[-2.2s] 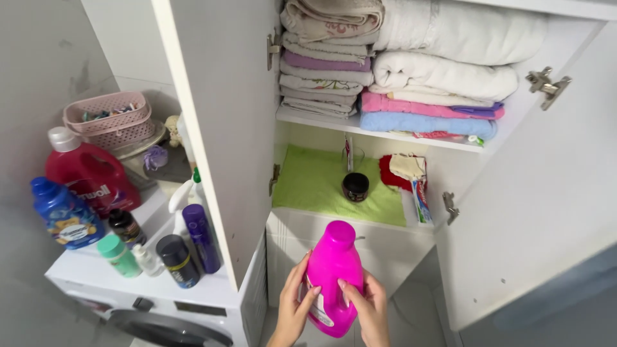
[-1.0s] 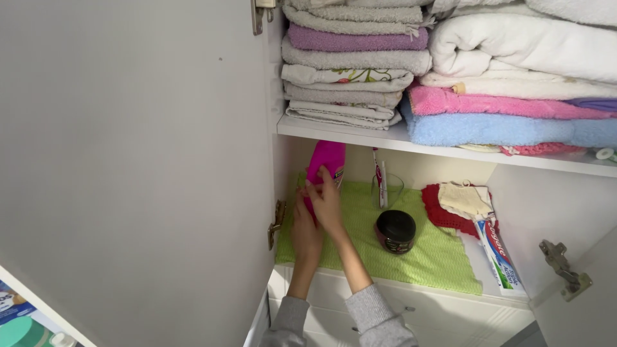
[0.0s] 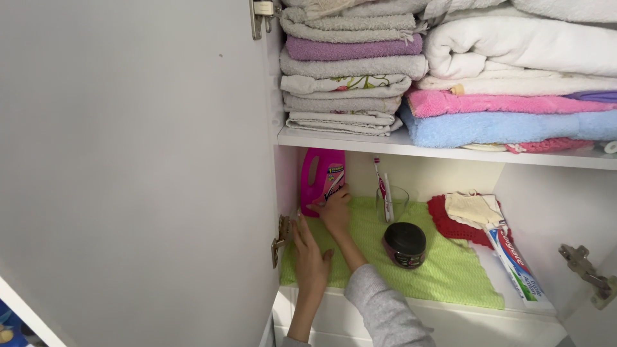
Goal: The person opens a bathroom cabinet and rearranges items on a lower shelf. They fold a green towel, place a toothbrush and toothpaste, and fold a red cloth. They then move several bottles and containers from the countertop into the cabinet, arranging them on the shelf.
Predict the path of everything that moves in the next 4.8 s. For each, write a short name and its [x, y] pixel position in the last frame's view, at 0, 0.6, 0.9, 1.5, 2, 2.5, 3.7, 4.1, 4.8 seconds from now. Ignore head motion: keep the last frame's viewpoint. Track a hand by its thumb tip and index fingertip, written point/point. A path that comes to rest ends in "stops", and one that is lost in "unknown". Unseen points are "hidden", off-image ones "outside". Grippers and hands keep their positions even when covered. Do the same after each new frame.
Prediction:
left hand: [329, 254]/[300, 215] [322, 249]/[303, 215] [325, 257]/[315, 241] outside unknown
right hand: [309, 205]/[345, 186] [308, 196]/[347, 174] [321, 217]/[334, 204] outside unknown

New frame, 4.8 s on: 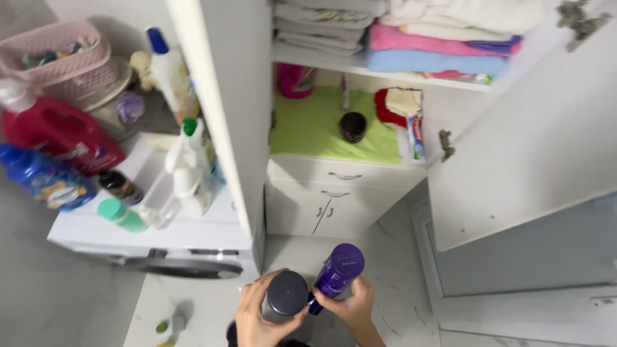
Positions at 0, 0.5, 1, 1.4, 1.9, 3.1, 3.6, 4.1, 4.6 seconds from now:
black Arko shaving foam can: [284, 297] [356, 247] [337, 177] [329, 138] [308, 101] [299, 86] [294, 86] [295, 87] [300, 93]
purple hairspray can: [335, 277] [395, 241] [373, 179] [354, 136] [334, 103] [316, 86] stops
left hand: [306, 314]/[284, 277] [367, 264]/[345, 229] [348, 186]/[315, 161] [343, 143]/[316, 126] [324, 101]/[296, 89] [306, 104]/[284, 90] [301, 101]/[279, 89] [297, 104]/[287, 85] [307, 110]/[294, 98]
right hand: [315, 292]/[332, 271] [371, 252]/[385, 241] [355, 186]/[366, 175] [338, 145]/[355, 131] [321, 105]/[339, 95] [305, 107]/[318, 91] [303, 102]/[317, 86] [301, 103]/[316, 88] [306, 108]/[322, 93]

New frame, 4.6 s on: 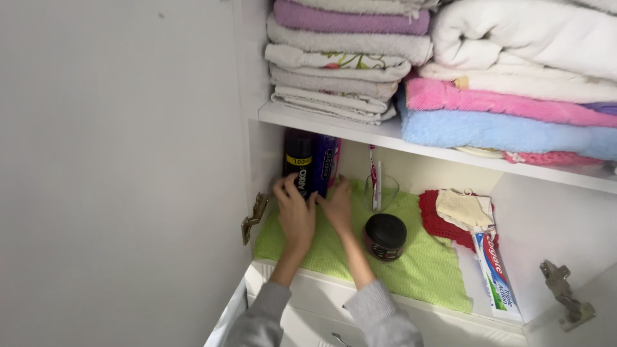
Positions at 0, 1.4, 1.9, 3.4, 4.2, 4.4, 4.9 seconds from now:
black Arko shaving foam can: [298, 166] [259, 149] stops
purple hairspray can: [323, 166] [289, 143] stops
mint green bottle: outside outside outside outside [278, 335] [286, 268] [301, 186]
small clear spray bottle: outside outside outside outside outside [350, 302] [329, 196]
right hand: [316, 193]/[341, 176] outside outside outside outside [329, 319]/[352, 286] [319, 209]/[338, 198]

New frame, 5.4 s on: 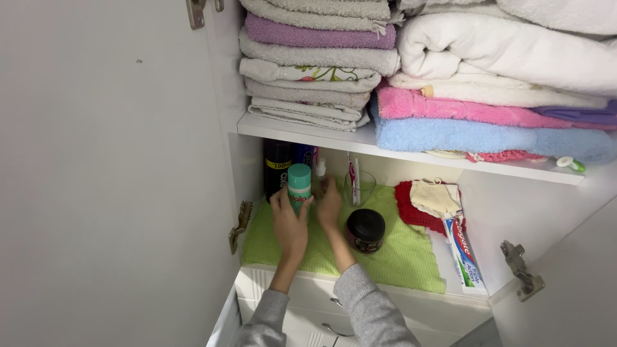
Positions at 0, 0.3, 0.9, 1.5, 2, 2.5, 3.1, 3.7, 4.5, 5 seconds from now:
mint green bottle: [299, 188] [302, 187] [317, 183] [324, 167] [320, 168] [322, 155] [320, 152] [319, 155] [317, 150] [317, 150]
small clear spray bottle: [320, 180] [309, 167] stops
left hand: [311, 197]/[287, 185] [314, 199]/[291, 184] [318, 199]/[299, 179] [306, 200]/[302, 190] [306, 204]/[306, 194] [314, 204]/[317, 195] [318, 205]/[320, 197] [319, 206]/[320, 200] [317, 230]/[313, 243] unknown
right hand: [317, 189]/[326, 175] [319, 197]/[335, 176] [314, 209]/[329, 184] [318, 184]/[341, 167] [318, 166]/[344, 141] [322, 154]/[332, 126] [326, 137]/[334, 128] [321, 135]/[323, 128] [338, 232]/[344, 232] unknown

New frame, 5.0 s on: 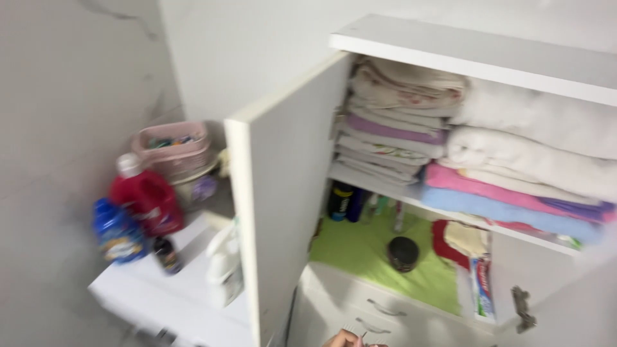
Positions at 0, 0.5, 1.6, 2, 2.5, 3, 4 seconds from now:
small dark bottle with black cap: [166, 254] [166, 254] [177, 262] [160, 298] outside outside [369, 243]
white trigger spray bottle: [225, 267] [225, 267] [237, 276] [211, 302] outside outside [404, 294]

